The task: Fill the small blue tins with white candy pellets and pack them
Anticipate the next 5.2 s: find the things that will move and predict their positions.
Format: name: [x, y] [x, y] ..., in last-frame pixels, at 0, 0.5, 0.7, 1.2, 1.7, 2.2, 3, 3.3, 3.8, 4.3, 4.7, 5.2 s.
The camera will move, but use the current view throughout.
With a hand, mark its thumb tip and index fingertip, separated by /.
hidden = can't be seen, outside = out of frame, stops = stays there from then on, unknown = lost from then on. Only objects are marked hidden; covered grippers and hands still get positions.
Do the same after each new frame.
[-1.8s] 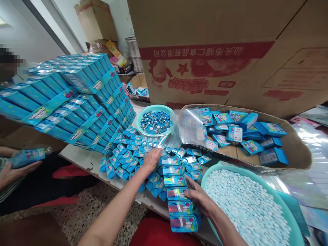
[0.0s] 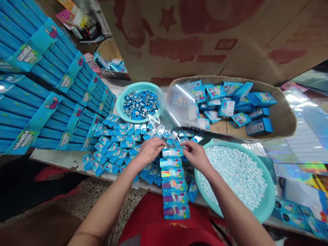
display tray of blue candy tins: [174, 182] [175, 185] [173, 187] [175, 184] [175, 183] [174, 183] [177, 185] [177, 183] [180, 186] [177, 185] [174, 181] [174, 181]
clear plastic sleeve: [168, 131] [171, 136] [170, 136] [170, 136] [172, 136] [169, 137] [176, 138] [177, 137] [179, 140] [178, 138] [176, 137] [175, 136]
left hand: [164, 146]/[167, 148] [166, 153]/[166, 153] [162, 152]/[165, 153] [165, 158]/[168, 154] [158, 160]/[156, 149] [160, 159]/[155, 147] [163, 152]/[165, 150] [164, 151]/[165, 154] [165, 148]/[166, 149] [162, 157]/[162, 160] [160, 152]/[161, 143] [163, 146]/[167, 146]
right hand: [184, 149]/[180, 146] [188, 152]/[182, 151] [186, 152]/[181, 151] [184, 153]/[178, 154] [187, 154]/[185, 146] [183, 151]/[188, 141] [190, 155]/[190, 152] [186, 156]/[187, 150] [188, 156]/[191, 149] [187, 159]/[188, 151] [187, 155]/[187, 148] [186, 150]/[184, 150]

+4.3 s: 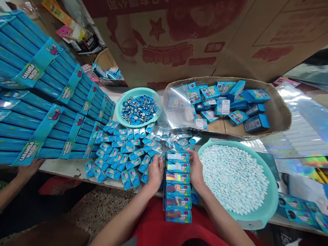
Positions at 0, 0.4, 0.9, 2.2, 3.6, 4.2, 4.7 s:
display tray of blue candy tins: [178, 187] [174, 182] [173, 182] [176, 182] [175, 185] [169, 182] [170, 173]
clear plastic sleeve: [176, 140] [174, 139] [173, 138] [174, 140] [177, 145] [169, 164] [170, 163]
left hand: [162, 159]/[162, 162] [159, 154]/[160, 145] [162, 148]/[165, 148] [166, 148]/[168, 151] [160, 159]/[163, 162] [153, 188]/[155, 193] [154, 193]/[154, 176]
right hand: [185, 160]/[186, 151] [186, 156]/[185, 149] [185, 151]/[182, 151] [191, 150]/[190, 152] [186, 164]/[183, 164] [183, 183]/[181, 188] [185, 190]/[186, 197]

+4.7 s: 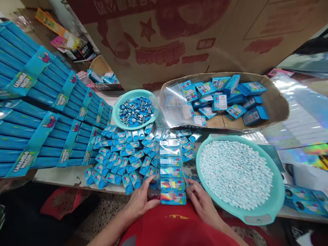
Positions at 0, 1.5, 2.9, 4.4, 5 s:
display tray of blue candy tins: [172, 172] [173, 151] [164, 150] [163, 156] [160, 156]
clear plastic sleeve: [171, 163] [173, 151] [163, 147] [163, 153] [158, 154]
left hand: [157, 195]/[156, 177] [153, 170]/[156, 168] [140, 152]/[140, 160] [133, 157]/[136, 161] [136, 156]/[136, 163]
right hand: [189, 188]/[190, 196] [179, 187]/[176, 189] [186, 124]/[191, 135] [190, 141]/[188, 144] [188, 145]/[193, 149]

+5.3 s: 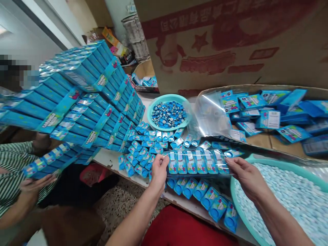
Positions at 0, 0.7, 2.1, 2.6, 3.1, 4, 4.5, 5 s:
display tray of blue candy tins: [197, 164] [168, 156] [147, 143] stops
clear plastic sleeve: [197, 161] [168, 153] [155, 139] stops
display tray of blue candy tins: [82, 121] [82, 121] [77, 124] [160, 166] [198, 174] [216, 180] stops
stack of clear plastic sleeves: [210, 116] [210, 116] [210, 116] [210, 116] [210, 116] [210, 116] [210, 116] [211, 108]
left hand: [170, 156]/[166, 162] [142, 157]/[138, 162] [96, 136]/[42, 140] unknown
right hand: [226, 158]/[229, 165] [193, 141]/[198, 147] [97, 119]/[102, 125] [178, 167]/[177, 155] [214, 168]/[207, 164] [239, 166]/[233, 162] [231, 139]/[227, 136] [220, 116]/[222, 118]

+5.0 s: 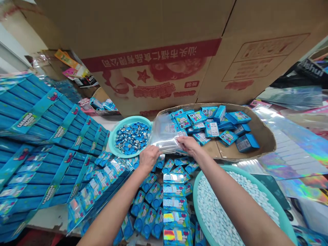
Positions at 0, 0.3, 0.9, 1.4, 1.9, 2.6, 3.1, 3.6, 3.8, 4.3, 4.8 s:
display tray of blue candy tins: [175, 208] [175, 208] [175, 208] [175, 208] [175, 208] [175, 208] [175, 208] [175, 208] [175, 208] [170, 215] [169, 218]
clear plastic sleeve: [165, 135] [164, 134] [159, 134] [155, 136] [157, 135] [147, 136] [144, 137] [169, 139] [171, 150] [170, 154] [167, 160]
stack of clear plastic sleeves: [167, 130] [166, 130] [164, 129] [165, 135] [160, 129] [158, 131] [162, 132] stops
left hand: [160, 150]/[158, 153] [160, 151]/[160, 147] [150, 148]/[151, 148] [143, 138]/[143, 140] [155, 135]/[150, 140] [134, 135]/[135, 129] [125, 125]/[125, 123] [156, 153]/[156, 156] [165, 166]/[162, 169] [160, 166]/[158, 169] [153, 177]/[153, 181]
right hand: [175, 137]/[177, 138] [173, 132]/[176, 136] [172, 127]/[174, 131] [171, 129]/[173, 131] [164, 131]/[165, 134] [164, 131]/[161, 127] [163, 123]/[161, 121] [181, 151]/[182, 151] [179, 168]/[178, 170] [177, 171]/[179, 174] [173, 178]/[176, 181]

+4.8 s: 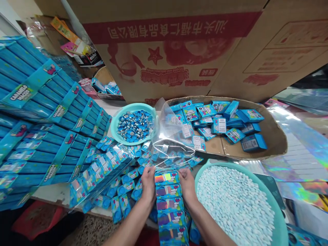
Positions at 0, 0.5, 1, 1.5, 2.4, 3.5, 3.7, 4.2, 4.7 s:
display tray of blue candy tins: [170, 207] [169, 207] [170, 206] [168, 205] [169, 206] [174, 219] [176, 218] [171, 201] [171, 200]
clear plastic sleeve: [171, 152] [166, 155] [163, 154] [161, 152] [163, 154] [169, 159] [173, 159] [169, 183] [171, 188]
left hand: [156, 166]/[155, 170] [153, 168]/[150, 162] [150, 169]/[154, 164] [152, 166]/[156, 165] [150, 178]/[147, 173] [157, 180]/[158, 186] [159, 191]/[161, 195] [154, 225]/[154, 230] [157, 229]/[158, 204]
right hand: [176, 170]/[179, 173] [177, 167]/[184, 156] [174, 165]/[174, 167] [174, 160]/[172, 162] [178, 183]/[174, 182] [183, 182]/[183, 184] [188, 187]/[185, 189] [190, 225]/[187, 230] [190, 226]/[189, 234]

